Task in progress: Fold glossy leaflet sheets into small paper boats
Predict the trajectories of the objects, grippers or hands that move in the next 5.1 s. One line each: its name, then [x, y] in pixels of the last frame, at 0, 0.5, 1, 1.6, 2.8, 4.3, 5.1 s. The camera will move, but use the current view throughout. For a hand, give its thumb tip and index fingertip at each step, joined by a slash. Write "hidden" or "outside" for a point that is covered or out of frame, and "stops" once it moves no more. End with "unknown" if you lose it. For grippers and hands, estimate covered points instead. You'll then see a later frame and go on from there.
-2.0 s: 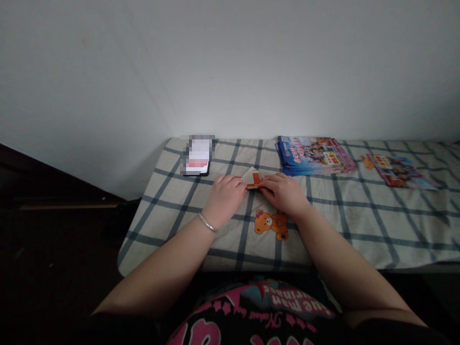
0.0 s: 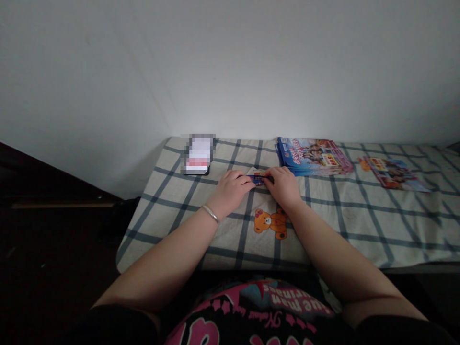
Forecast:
left hand: [249, 188]/[254, 187] [253, 192]/[255, 189] [245, 190]/[244, 191] [239, 185]/[235, 186] [251, 195]/[254, 189] [239, 187]/[239, 186] [246, 192]/[250, 175]
right hand: [264, 178]/[264, 178] [264, 178]/[264, 178] [263, 179]/[264, 178] [264, 178]/[264, 178] [263, 188]/[257, 186] [275, 180]/[273, 175] [266, 187]/[266, 179]

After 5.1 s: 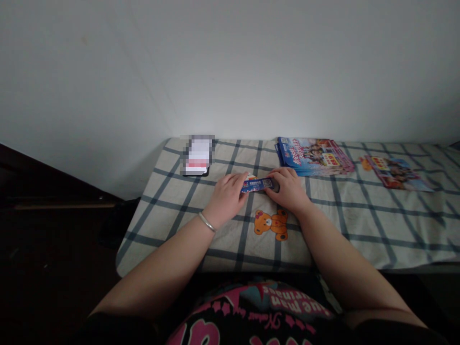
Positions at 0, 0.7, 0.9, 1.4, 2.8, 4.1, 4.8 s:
left hand: [246, 193]/[249, 175] [244, 190]/[252, 171] [245, 188]/[252, 185] [244, 190]/[251, 186] [250, 197]/[258, 191] [257, 201]/[261, 192] [252, 202]/[257, 195]
right hand: [266, 188]/[267, 179] [265, 187]/[265, 186] [266, 186]/[263, 184] [266, 187]/[263, 183] [263, 185]/[265, 185] [268, 186]/[267, 167] [272, 183]/[266, 169]

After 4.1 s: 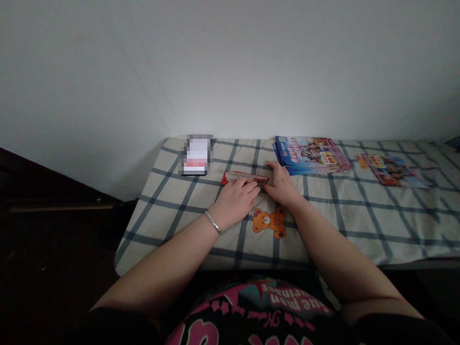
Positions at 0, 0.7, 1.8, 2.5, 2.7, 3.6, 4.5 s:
folded glossy leaflet: [247, 177] [246, 177] [252, 183] [252, 186] [251, 186] [249, 182] [253, 179]
left hand: [255, 200]/[259, 190] [250, 200]/[255, 194] [243, 193]/[252, 176] [244, 197]/[249, 183] [244, 196]/[249, 185] [248, 190]/[245, 180] [240, 187]/[240, 185]
right hand: [266, 184]/[265, 166] [270, 182]/[264, 168] [260, 185]/[257, 169] [261, 184]/[257, 180] [258, 188]/[256, 183] [257, 185]/[256, 186] [269, 178]/[266, 175]

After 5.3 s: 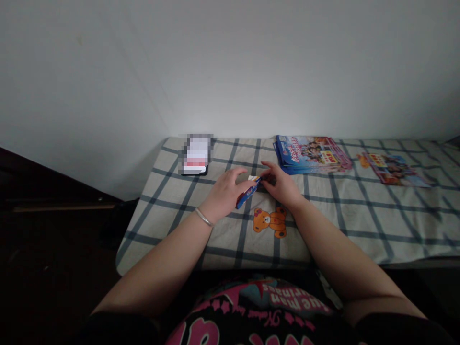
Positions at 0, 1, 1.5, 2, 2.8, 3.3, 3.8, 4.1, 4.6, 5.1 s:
left hand: [244, 189]/[254, 184] [241, 186]/[242, 189] [241, 186]/[247, 185] [242, 188]/[250, 188] [246, 189]/[252, 187] [244, 190]/[251, 189] [250, 191]/[248, 190] [250, 191]/[253, 188] stops
right hand: [264, 183]/[259, 164] [252, 206]/[253, 185] [258, 186]/[258, 185] [259, 187]/[259, 186] [266, 184]/[259, 187] [263, 188]/[256, 184] [259, 185]/[258, 184] [258, 185]/[260, 177] [258, 181]/[256, 182] [261, 180]/[256, 182]

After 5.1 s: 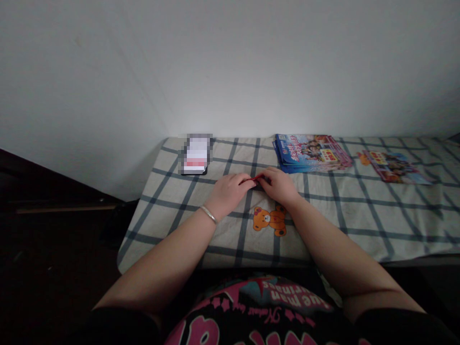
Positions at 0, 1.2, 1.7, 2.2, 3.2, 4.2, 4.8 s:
left hand: [249, 187]/[252, 185] [234, 179]/[239, 172] [234, 178]/[238, 172] [244, 188]/[252, 179] [250, 191]/[254, 179] [247, 194]/[250, 194] [248, 198]/[252, 193]
right hand: [260, 179]/[256, 181] [261, 181]/[261, 183] [263, 179]/[261, 181] [262, 182]/[264, 178] [255, 195]/[252, 196] [257, 189]/[257, 190] [258, 189]/[257, 189]

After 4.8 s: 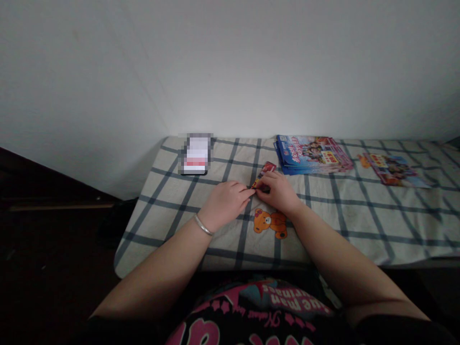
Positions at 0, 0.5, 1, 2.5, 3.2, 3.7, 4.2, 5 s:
folded glossy leaflet: [262, 177] [261, 177] [262, 178] [260, 176] [256, 175] [250, 176] [251, 176] [252, 182]
left hand: [248, 199]/[253, 194] [250, 199]/[253, 197] [251, 198]/[252, 197] [250, 198]/[254, 195] [250, 195]/[249, 193] [246, 190]/[245, 179] [243, 186]/[246, 177] [242, 182]/[245, 180]
right hand: [258, 190]/[257, 190] [258, 189]/[256, 184] [258, 188]/[257, 183] [259, 187]/[261, 163] [264, 184]/[266, 165] [260, 186]/[259, 176] [260, 185]/[257, 174] [262, 184]/[259, 185]

